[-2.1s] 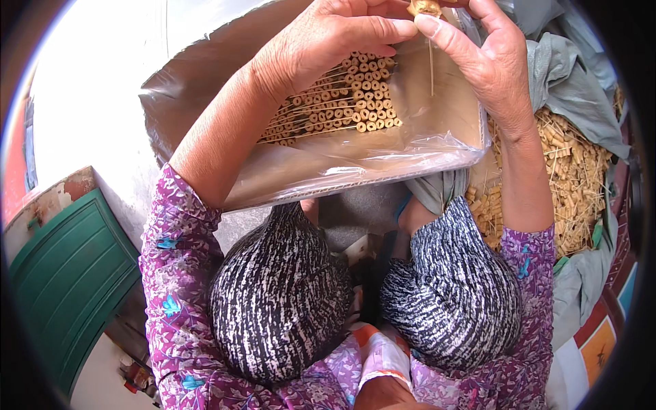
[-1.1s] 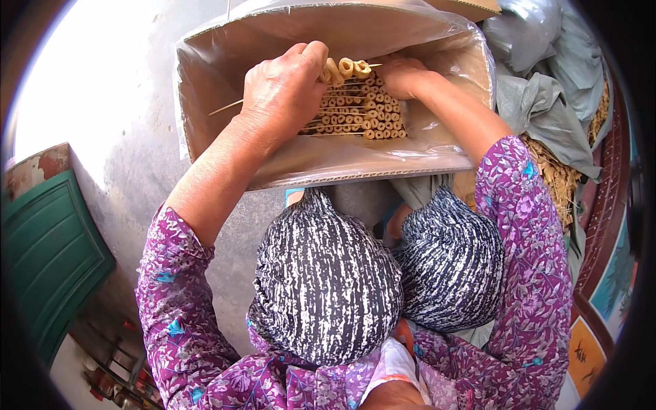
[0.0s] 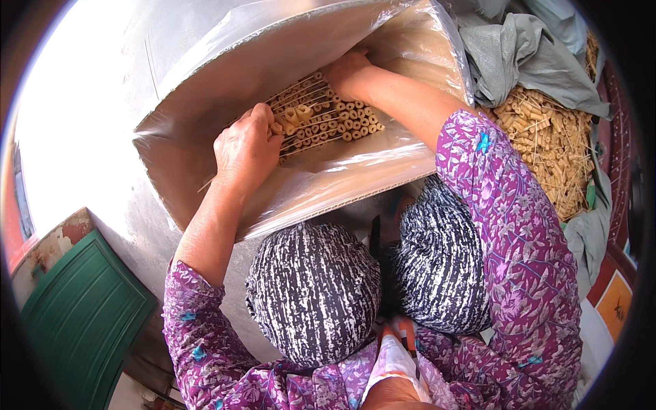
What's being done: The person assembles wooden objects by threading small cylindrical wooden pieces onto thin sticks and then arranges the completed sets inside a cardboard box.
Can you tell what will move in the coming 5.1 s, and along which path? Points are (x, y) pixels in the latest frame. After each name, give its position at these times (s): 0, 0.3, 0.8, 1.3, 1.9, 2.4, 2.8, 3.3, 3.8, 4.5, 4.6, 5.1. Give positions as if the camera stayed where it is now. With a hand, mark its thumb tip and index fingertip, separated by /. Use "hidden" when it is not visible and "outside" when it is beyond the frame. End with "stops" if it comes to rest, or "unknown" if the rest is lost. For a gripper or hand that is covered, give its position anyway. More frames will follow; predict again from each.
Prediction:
bunch of sticks threaded with tan cylinders: (284, 122) (282, 119) (279, 120) (296, 75) (312, 71) (320, 69) (319, 72) (325, 72) (329, 68) stops
left hand: (273, 137)/(264, 124) (273, 137)/(263, 123) (266, 133)/(262, 119) (284, 88)/(294, 71) (298, 77)/(307, 67) (302, 79)/(314, 65) (308, 81)/(309, 71) (322, 78)/(315, 73) (317, 76)/(318, 69) (315, 77)/(319, 67) (309, 81)/(313, 71) (321, 78)/(320, 69)
right hand: (334, 79)/(328, 64) (332, 84)/(327, 68) (323, 77)/(319, 68) (323, 65)/(319, 56) (332, 81)/(320, 70) (340, 70)/(335, 64) (344, 76)/(342, 74) (342, 75)/(339, 70) (349, 77)/(346, 71) (344, 82)/(340, 76) (344, 83)/(340, 77) (351, 83)/(349, 79)

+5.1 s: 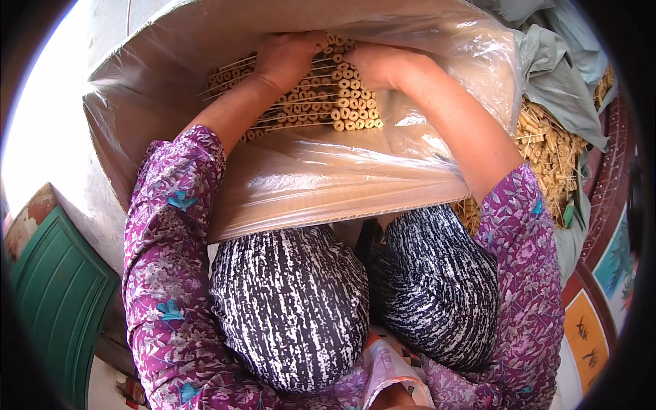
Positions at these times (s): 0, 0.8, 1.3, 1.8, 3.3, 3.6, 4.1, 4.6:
left hand: (317, 47)/(317, 37) (326, 37)/(333, 28) (323, 43)/(334, 31) (310, 39)/(319, 31) (292, 41)/(298, 37) (277, 62)/(281, 59) (288, 63)/(304, 51) (287, 55)/(312, 39)
right hand: (353, 59)/(349, 54) (357, 52)/(349, 43) (357, 40)/(359, 30) (365, 50)/(357, 40) (353, 36)/(354, 25) (346, 50)/(336, 44) (346, 49)/(339, 42) (358, 44)/(348, 39)

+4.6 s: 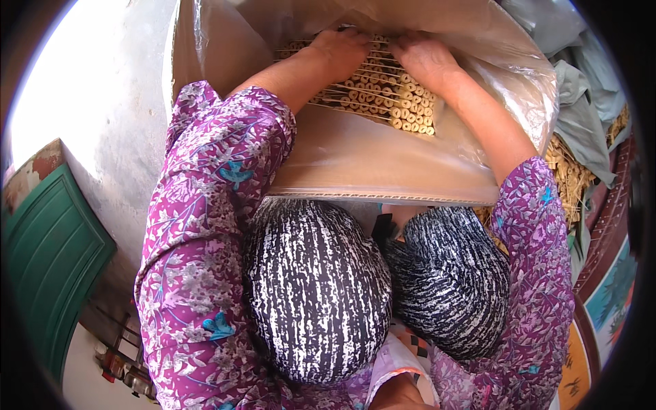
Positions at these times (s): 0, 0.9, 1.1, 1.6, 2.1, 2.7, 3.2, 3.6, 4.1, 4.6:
cardboard box with plastic liner: (361, 97) (445, 133) (459, 134) (476, 144) (482, 146) (465, 132) (461, 120) (475, 126) (472, 131) (484, 138)
left hand: (345, 55)/(368, 45) (358, 46)/(370, 34) (380, 51)/(400, 44) (391, 45)/(415, 41) (369, 44)/(376, 28) (372, 38)/(387, 31) (382, 39)/(395, 32) (375, 38)/(404, 34) (353, 28)/(377, 26) (361, 40)/(377, 32)
right hand: (408, 58)/(400, 52) (525, 85)/(536, 51) (528, 85)/(536, 51) (532, 87)/(539, 56) (537, 90)/(541, 58) (529, 79)/(542, 50) (529, 84)/(547, 56) (533, 89)/(555, 59) (528, 82)/(541, 54) (528, 82)/(542, 56)

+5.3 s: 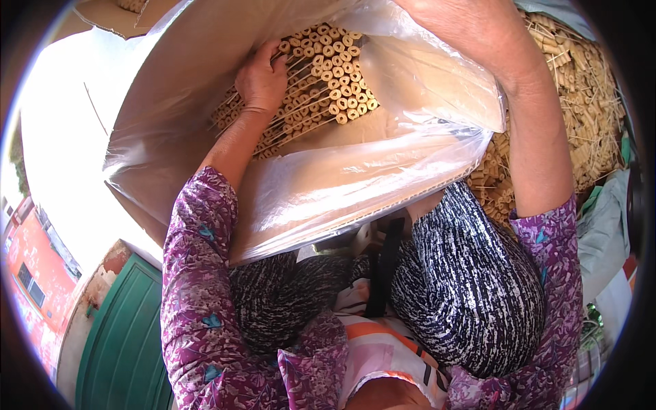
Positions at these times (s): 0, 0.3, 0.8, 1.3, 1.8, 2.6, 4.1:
cardboard box with plastic liner: (300, 121) (296, 124) (291, 122) (294, 121) (295, 123) (296, 135) (301, 133)
left hand: (283, 55)/(277, 43) (288, 53)/(279, 42) (273, 77)/(278, 60) (283, 74)/(287, 57) (279, 64)/(283, 50) (420, 168)/(424, 117) (324, 102)/(331, 73)

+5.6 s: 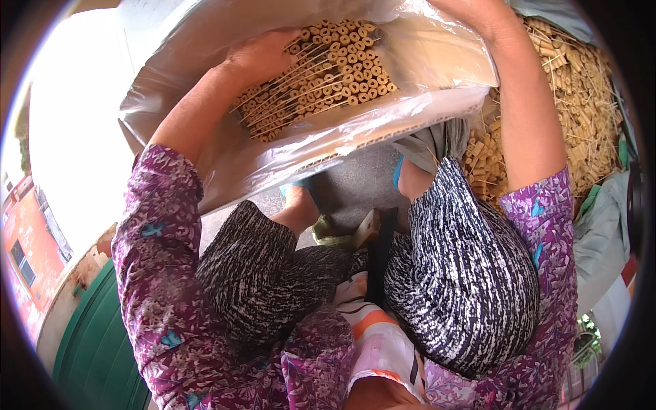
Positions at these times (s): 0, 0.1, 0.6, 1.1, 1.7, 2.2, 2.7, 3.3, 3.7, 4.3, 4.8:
cardboard box with plastic liner: (308, 94) (304, 80) (291, 72) (259, 75) stops
bunch of sticks threaded with tan cylinders: hidden hidden hidden hidden (554, 161) (593, 155) (560, 151) (513, 139) (496, 123) (481, 106) (480, 100)
left hand: (296, 58)/(299, 32) (283, 70)/(284, 50) (211, 159)/(223, 142) (505, 147)/(512, 108) (505, 148)/(499, 119) (503, 143)/(496, 117) (502, 145)/(495, 118) (514, 117)/(491, 89) (490, 92)/(490, 79) (494, 87)/(481, 65) (482, 77)/(481, 63)
right hand: outside outside (452, 106)/(449, 86) (536, 183)/(536, 175) (546, 161)/(545, 158) (585, 152)/(578, 151) (545, 144)/(544, 147) (491, 176)/(493, 177) (481, 163)/(487, 167) (474, 155)/(484, 154) (531, 123)/(528, 125)

